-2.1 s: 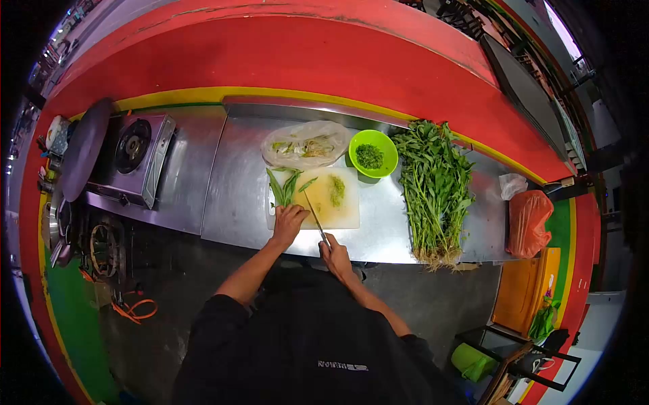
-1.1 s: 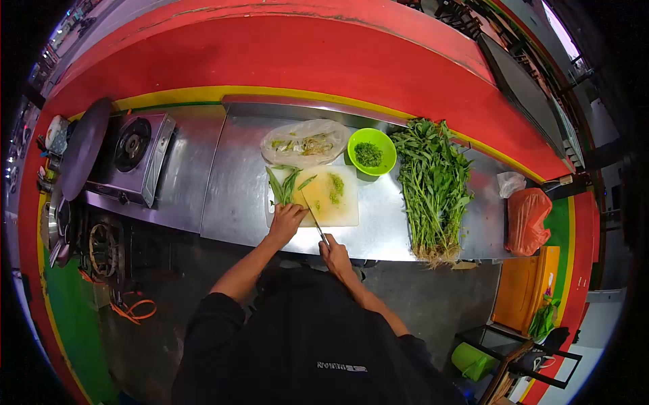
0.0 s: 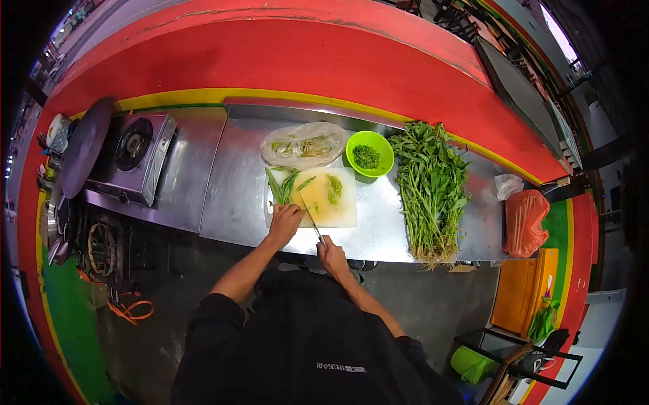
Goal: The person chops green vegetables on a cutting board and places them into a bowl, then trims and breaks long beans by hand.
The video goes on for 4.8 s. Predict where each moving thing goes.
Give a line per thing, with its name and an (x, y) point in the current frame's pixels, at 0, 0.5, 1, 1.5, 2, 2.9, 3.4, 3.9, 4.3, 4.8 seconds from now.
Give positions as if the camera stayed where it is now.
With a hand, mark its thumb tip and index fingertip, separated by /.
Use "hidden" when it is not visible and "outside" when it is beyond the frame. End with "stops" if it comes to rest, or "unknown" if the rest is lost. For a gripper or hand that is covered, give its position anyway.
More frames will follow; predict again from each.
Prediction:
kitchen knife: (314, 226) (314, 228) (314, 227) (315, 230) (318, 228) (313, 231) (322, 230) (335, 226) (334, 214) (346, 204)
left hand: (302, 215)/(303, 211) (298, 219)/(303, 210) (298, 220)/(302, 212) (296, 220)/(301, 213) (297, 219)/(301, 212) (292, 219)/(288, 217) (294, 218)/(292, 216) (290, 222)/(288, 219) (297, 211)/(292, 207) (328, 232)/(349, 211)
right hand: (319, 241)/(322, 237) (319, 244)/(323, 242) (319, 243)/(323, 242) (319, 245)/(323, 243) (322, 243)/(326, 244) (321, 247)/(325, 250) (331, 244)/(336, 249) (338, 242)/(343, 246) (338, 231)/(340, 236) (354, 216)/(346, 228)

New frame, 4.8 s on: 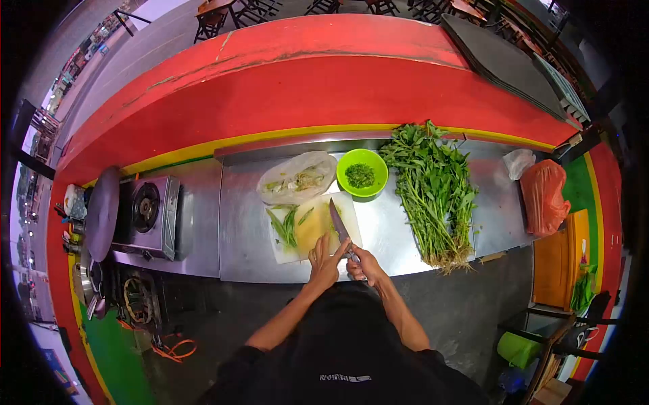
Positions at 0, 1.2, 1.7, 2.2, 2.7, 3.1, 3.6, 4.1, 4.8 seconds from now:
kitchen knife: (343, 232) (342, 233) (350, 245) (355, 245) (356, 257) (349, 259) stops
left hand: (332, 260)/(348, 237) (324, 247)/(346, 231) (319, 239)/(339, 222) (320, 238)/(328, 211) (326, 259)/(321, 246) (315, 262)/(311, 260) stops
right hand: (353, 242)/(347, 255) (348, 252)/(354, 248) (356, 260)/(363, 256) (363, 263)/(368, 264) (370, 269)/(371, 276) (363, 270)/(365, 273) (360, 265)/(363, 268) (368, 265)/(370, 268) (363, 264)/(365, 266)

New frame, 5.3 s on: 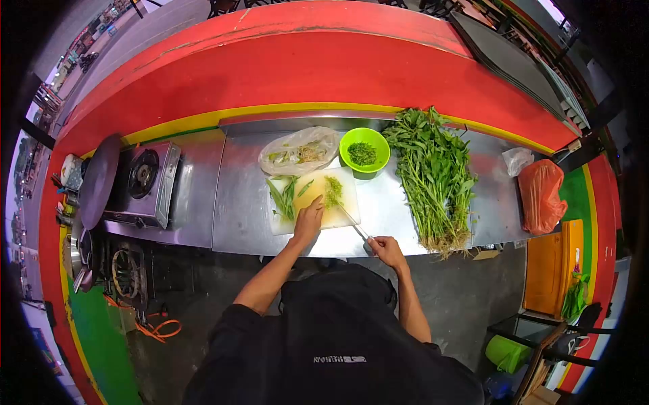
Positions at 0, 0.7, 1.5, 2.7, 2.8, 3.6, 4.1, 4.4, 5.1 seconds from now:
left hand: (322, 209)/(323, 199) (334, 228)/(333, 221) (308, 195)/(307, 193) (286, 220)/(285, 218) (286, 223)/(285, 217) (279, 219)/(284, 217) (275, 217)/(280, 215) (279, 218)/(284, 216) (281, 219)/(284, 219)
right hand: (368, 237)/(369, 243) (368, 240)/(369, 248) (368, 244)/(369, 252) (352, 230)/(352, 236) (353, 230)/(353, 237) (355, 223)/(354, 230) (358, 225)/(356, 233) (358, 227)/(357, 235) (360, 232)/(358, 236)

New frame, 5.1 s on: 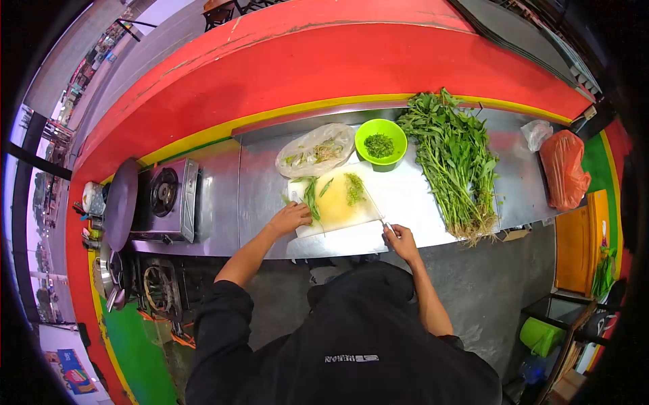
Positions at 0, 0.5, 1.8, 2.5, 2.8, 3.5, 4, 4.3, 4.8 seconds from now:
green onion stalks: (295, 209) (294, 220) (301, 224) (302, 224) (311, 214) (306, 213) stops
left hand: (305, 221)/(308, 221) (311, 226)/(318, 223) (320, 228)/(325, 226) (327, 226)/(328, 222) (316, 206)/(317, 204) (314, 215)/(313, 213) (315, 221)/(316, 218) (317, 220)/(317, 216) (316, 212)/(314, 208)

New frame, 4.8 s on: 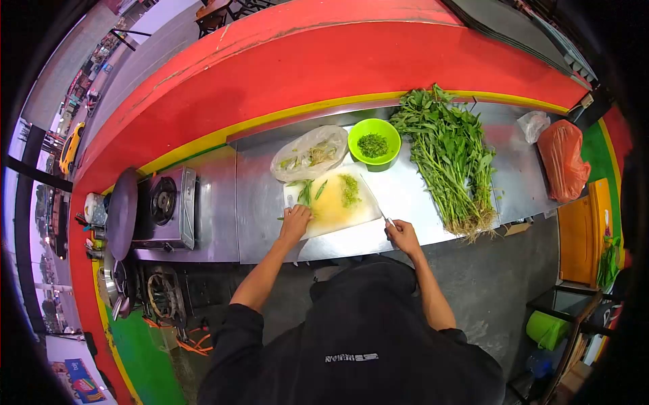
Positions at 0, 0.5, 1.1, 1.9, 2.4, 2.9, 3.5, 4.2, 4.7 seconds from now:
left hand: (312, 215)/(310, 211) (323, 213)/(322, 209) (333, 211)/(331, 207) (322, 207)/(322, 203) (287, 194)/(286, 192) (302, 218)/(310, 214) (306, 218)/(312, 217) (312, 219)/(316, 216) (316, 220)/(320, 217)

